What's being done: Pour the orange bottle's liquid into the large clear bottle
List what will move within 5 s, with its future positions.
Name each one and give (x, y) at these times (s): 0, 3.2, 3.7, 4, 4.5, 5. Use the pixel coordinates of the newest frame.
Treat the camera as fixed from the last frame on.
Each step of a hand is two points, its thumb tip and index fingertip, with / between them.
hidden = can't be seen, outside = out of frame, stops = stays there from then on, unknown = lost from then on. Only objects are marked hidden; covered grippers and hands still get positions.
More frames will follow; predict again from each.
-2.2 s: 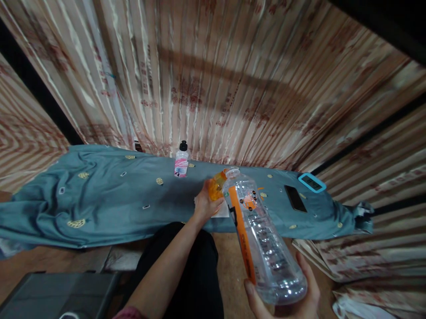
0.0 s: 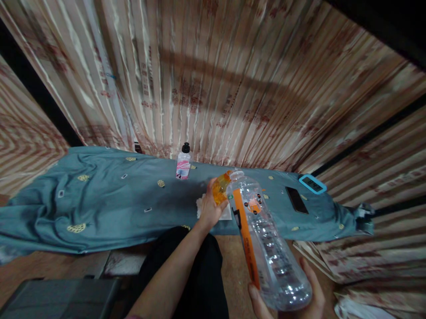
right hand: (251, 274)/(311, 264) (252, 277)/(322, 265) unknown

